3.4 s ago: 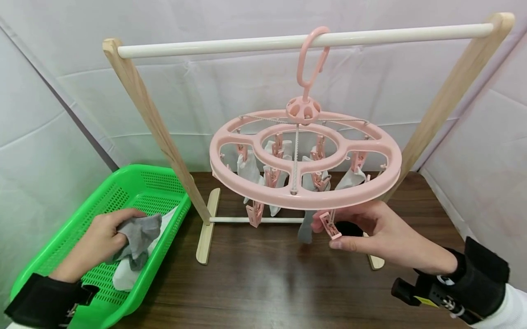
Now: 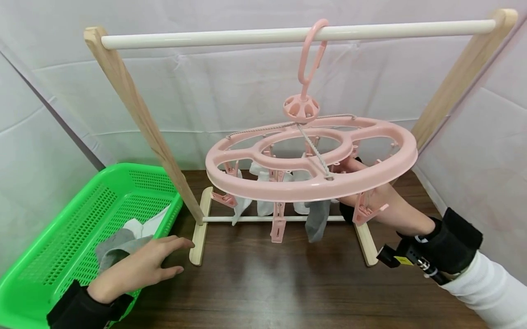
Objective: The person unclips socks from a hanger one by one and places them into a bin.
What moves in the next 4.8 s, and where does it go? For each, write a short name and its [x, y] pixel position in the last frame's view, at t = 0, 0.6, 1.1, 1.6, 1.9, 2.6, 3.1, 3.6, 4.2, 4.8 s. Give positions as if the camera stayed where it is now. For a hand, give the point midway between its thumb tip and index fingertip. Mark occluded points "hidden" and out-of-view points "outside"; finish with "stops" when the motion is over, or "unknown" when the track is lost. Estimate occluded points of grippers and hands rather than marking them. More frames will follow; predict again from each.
gray sock: [317, 220] [317, 220] [317, 220] [317, 220] [317, 220] [317, 220] [301, 225] [303, 229] [305, 233] [307, 233]
left hand: [196, 255] [199, 259] [201, 261] [207, 266] [214, 269] [275, 235] [307, 219] [308, 218] [304, 232] [308, 227]
right hand: [362, 188] [339, 183] [338, 187] [336, 193] [336, 194] [326, 198] [321, 196] [318, 195] [320, 189] [318, 182]

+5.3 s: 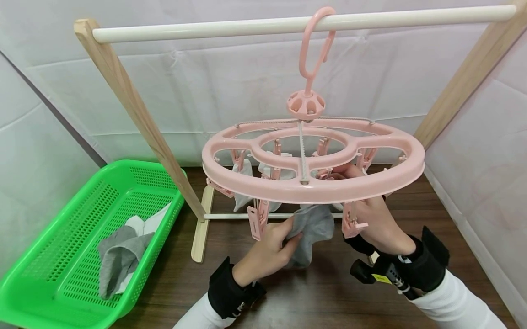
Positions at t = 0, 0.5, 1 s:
gray sock: [310, 231] [282, 226] [218, 227]
left hand: [304, 229] [272, 230] [218, 224]

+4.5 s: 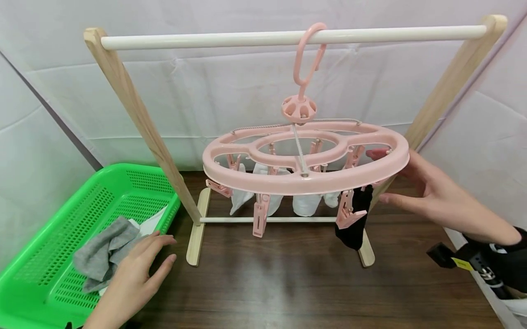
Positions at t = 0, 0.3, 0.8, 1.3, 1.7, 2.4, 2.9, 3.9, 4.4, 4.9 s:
pink round clip hanger: [305, 153] [306, 153] [307, 153] [307, 157] [304, 156] [296, 155] [287, 153] [284, 147] [281, 142] [282, 142]
black sock: [354, 220] [354, 220] [354, 220] [354, 220] [354, 220] [354, 220] [354, 220] [273, 245] [268, 241] [258, 240]
left hand: [183, 245] [189, 248] [196, 253] [204, 258] [214, 263] [246, 267] [269, 265] [282, 235] [271, 227] [261, 227]
right hand: [375, 172] [372, 174] [386, 179] [393, 191] [386, 199] [365, 210] [333, 216] [289, 217] [277, 215] [271, 215]

